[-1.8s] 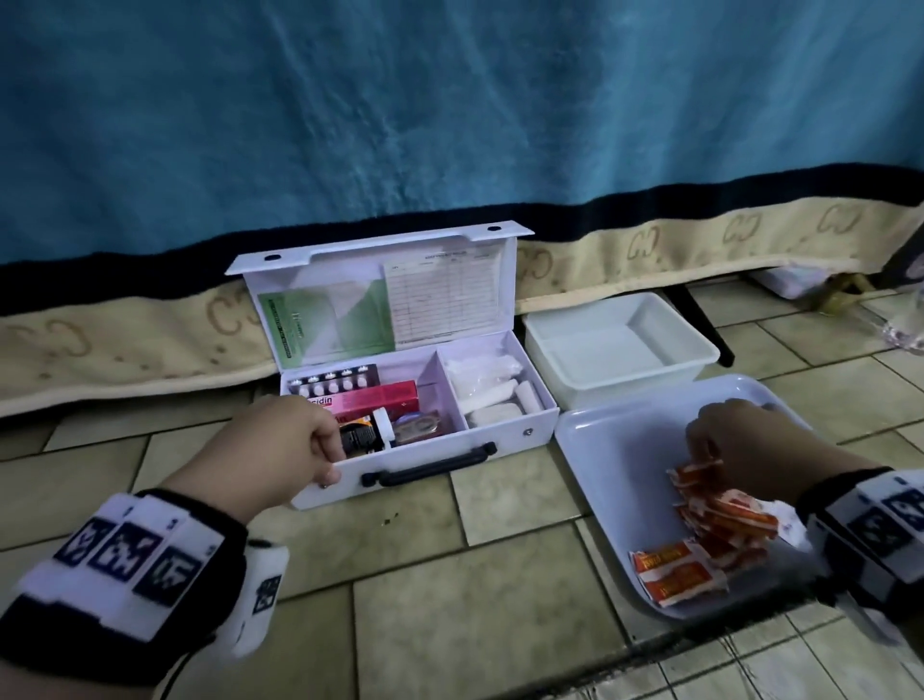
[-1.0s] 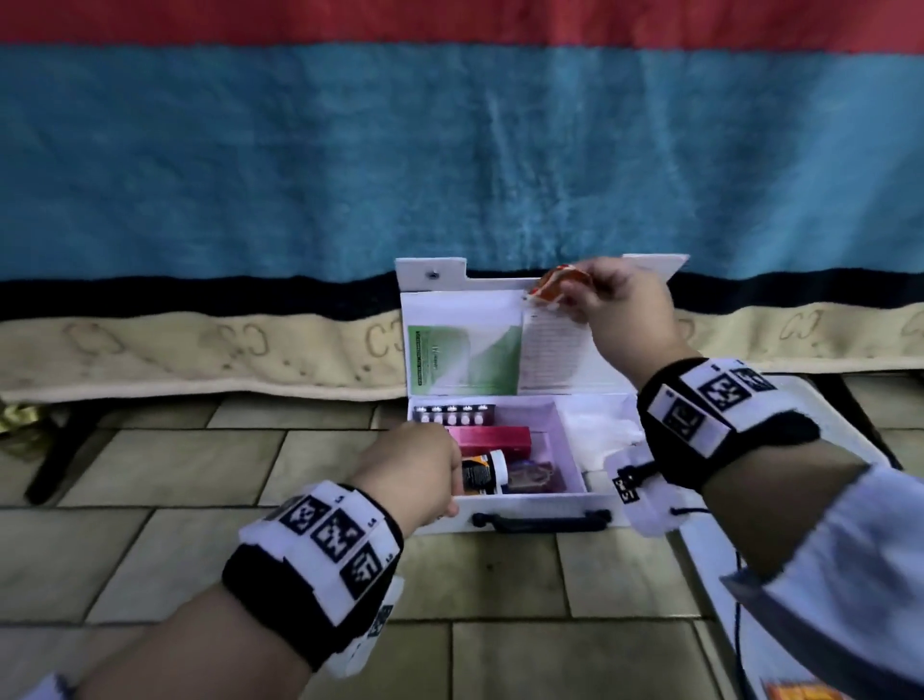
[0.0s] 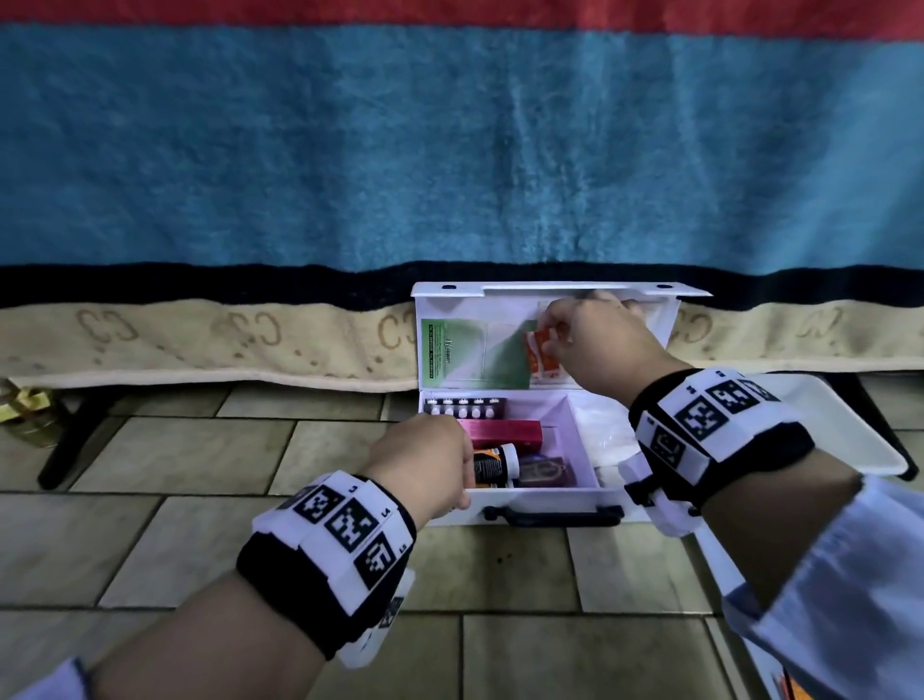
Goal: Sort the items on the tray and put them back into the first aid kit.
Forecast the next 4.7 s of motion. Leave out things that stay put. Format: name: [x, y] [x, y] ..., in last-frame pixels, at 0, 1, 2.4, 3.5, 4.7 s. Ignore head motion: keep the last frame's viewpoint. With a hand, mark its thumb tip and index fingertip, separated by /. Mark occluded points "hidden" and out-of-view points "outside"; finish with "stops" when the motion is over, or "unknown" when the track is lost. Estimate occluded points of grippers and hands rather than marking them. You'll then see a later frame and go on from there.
orange and white bandage packet: hidden hidden [889, 584] [580, 296] [571, 355]
right hand: [549, 330]/[534, 323] [545, 330]/[538, 336] [856, 568]/[873, 592] [605, 289]/[587, 282] [582, 328]/[552, 312]

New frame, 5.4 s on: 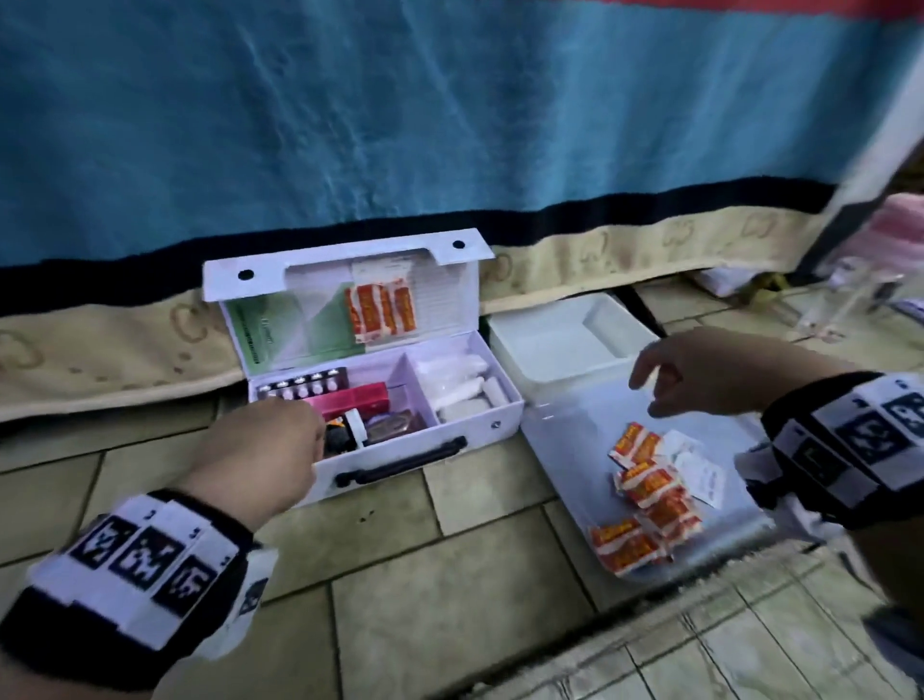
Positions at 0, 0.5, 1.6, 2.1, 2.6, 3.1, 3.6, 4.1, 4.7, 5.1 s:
orange and white bandage packet: [645, 481] [635, 480] [453, 338] [409, 241] [405, 262] [414, 289] [422, 301] stops
white first aid kit lid: [354, 300] [354, 300] [354, 300] [352, 278] [352, 281] [350, 282] [351, 283] [352, 283] [353, 298] [353, 298]
left hand: [302, 454]/[303, 462] [293, 452]/[304, 460] [282, 450]/[305, 452] [282, 453]/[308, 448] [286, 455]/[308, 446] [287, 455]/[308, 447] [288, 452]/[308, 445] [288, 455]/[307, 449] [289, 462]/[302, 459] [299, 473]/[301, 469]
right hand: [644, 407]/[628, 384] [651, 462]/[630, 470] [467, 370]/[457, 337] [415, 249]/[402, 241] [387, 267]/[408, 274] [395, 269]/[409, 278] [406, 263]/[394, 276] [409, 266]/[397, 286] [507, 312]/[491, 304] [610, 550]/[591, 518]

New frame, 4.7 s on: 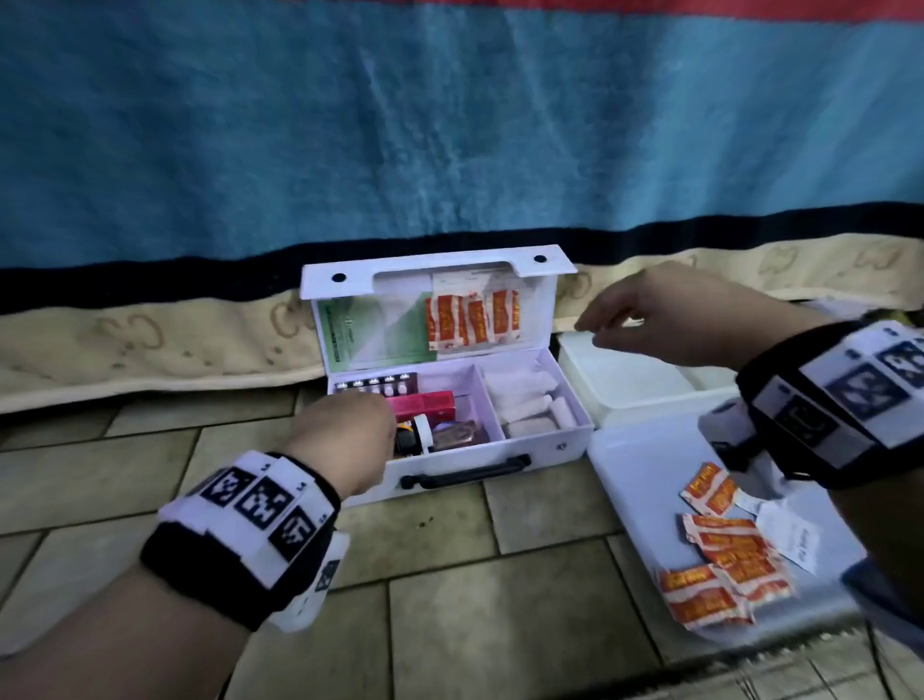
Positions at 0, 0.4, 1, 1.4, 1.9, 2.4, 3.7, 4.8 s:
orange and white bandage packet: [699, 589] [701, 582] [685, 465] [514, 309] [521, 235] [510, 257] [523, 309] [526, 309]
right hand: [590, 334]/[572, 325] [684, 601]/[662, 562] [678, 456]/[667, 454] [526, 312]/[518, 314] [534, 231]/[529, 232] [523, 250]/[510, 244] [511, 271]/[509, 281] [620, 401]/[603, 369]

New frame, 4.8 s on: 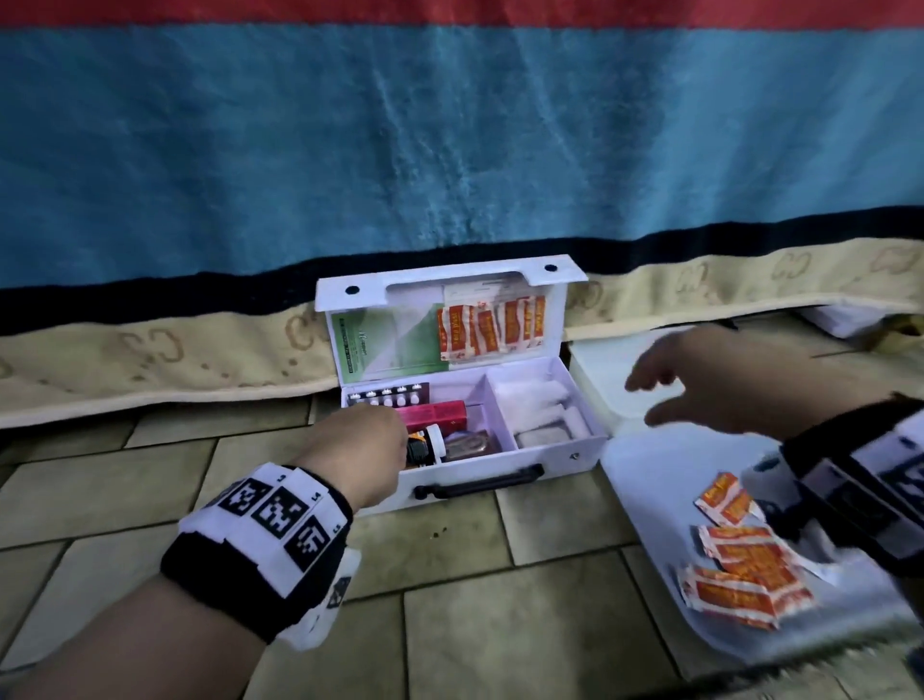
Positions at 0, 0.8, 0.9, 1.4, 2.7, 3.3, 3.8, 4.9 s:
orange and white bandage packet: [726, 595] [704, 584] [707, 586] [598, 427] [483, 299] [478, 318] [473, 328] [473, 328]
orange and white bandage packet: hidden hidden hidden hidden hidden hidden [746, 568] [690, 409]
left hand: [374, 465]/[383, 471] [386, 483]/[388, 476] [385, 482]/[391, 476] [371, 464]/[384, 471] [372, 471]/[388, 467] [372, 473]/[386, 467] [376, 464]/[387, 468] [415, 492]/[405, 478]
right hand: [630, 409]/[613, 377] [697, 557]/[680, 543] [699, 560]/[686, 547] [599, 420]/[603, 414] [494, 284]/[486, 287] [484, 301]/[489, 301] [649, 385]/[644, 371] [641, 430]/[655, 425]

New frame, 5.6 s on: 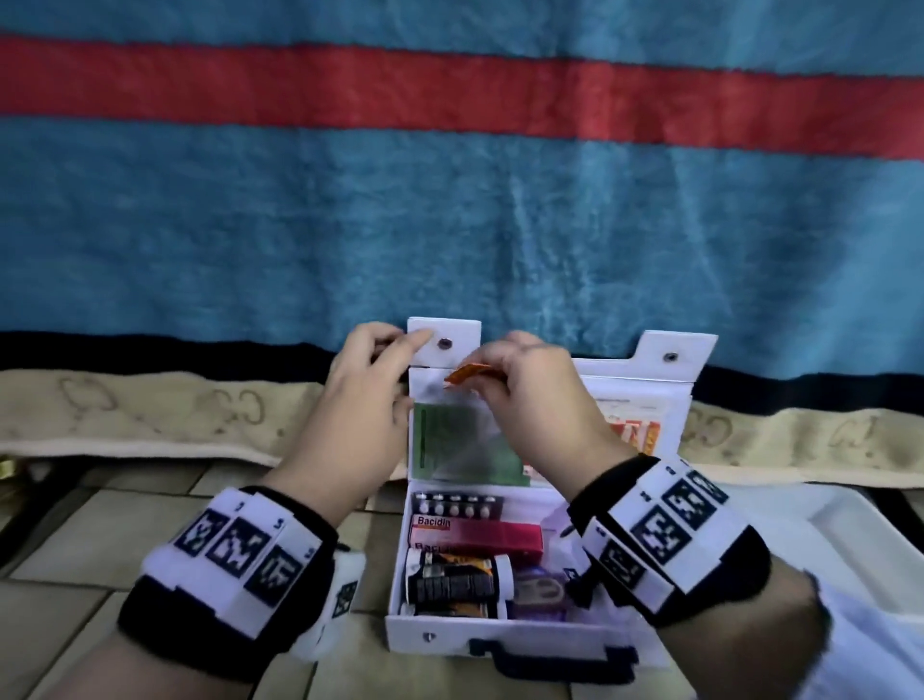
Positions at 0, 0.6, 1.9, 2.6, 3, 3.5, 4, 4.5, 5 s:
orange and white bandage packet: [469, 372] [449, 405] [443, 424] [448, 437] [458, 438] stops
orange and white bandage packet: hidden hidden hidden hidden outside outside outside [536, 482] [500, 391]
white first aid kit lid: [549, 411] [550, 412] [551, 418] [552, 421] [547, 434] [542, 439] [542, 439] [542, 439] [541, 418]
left hand: [400, 398]/[428, 329] [410, 359]/[423, 341] [388, 362]/[419, 355] [389, 370]/[417, 366] [435, 434]/[435, 410] [540, 620]/[525, 609] [500, 641]/[484, 642] [473, 637]/[456, 627] [461, 616]/[458, 598]
right hand: [468, 379]/[450, 375] [464, 391]/[438, 391] [459, 392]/[432, 363] [464, 402]/[433, 384] [868, 590]/[865, 576] outside outside [540, 482]/[546, 489] [518, 385]/[500, 384]

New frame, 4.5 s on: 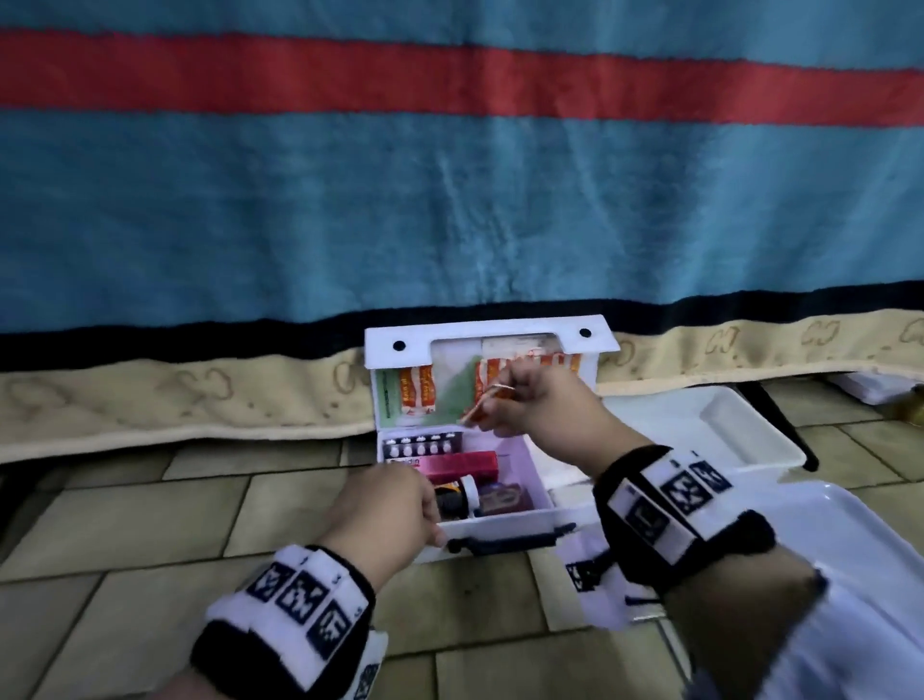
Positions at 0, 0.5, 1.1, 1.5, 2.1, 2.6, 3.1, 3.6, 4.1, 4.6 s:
orange and white bandage packet: [487, 403] [449, 338] [449, 364] [448, 379] stops
orange and white bandage packet: hidden hidden hidden hidden hidden [792, 667] [777, 652] [552, 378] [497, 341] [500, 350]
left hand: [450, 536]/[435, 531] [438, 525]/[434, 513] [444, 527]/[433, 513] [444, 526]/[435, 515] [443, 525]/[434, 517] [449, 539]/[436, 539] [449, 540]/[439, 539] [446, 535]/[433, 528] [445, 535]/[430, 524] [445, 536]/[428, 523]
right hand: [490, 407]/[495, 410] [463, 333]/[448, 333] [448, 336]/[446, 348] [435, 361]/[444, 346] [458, 353]/[461, 353] [762, 552]/[754, 546] [758, 659]/[788, 673] [548, 385]/[546, 386] [505, 334]/[499, 327] [494, 348]/[490, 339]

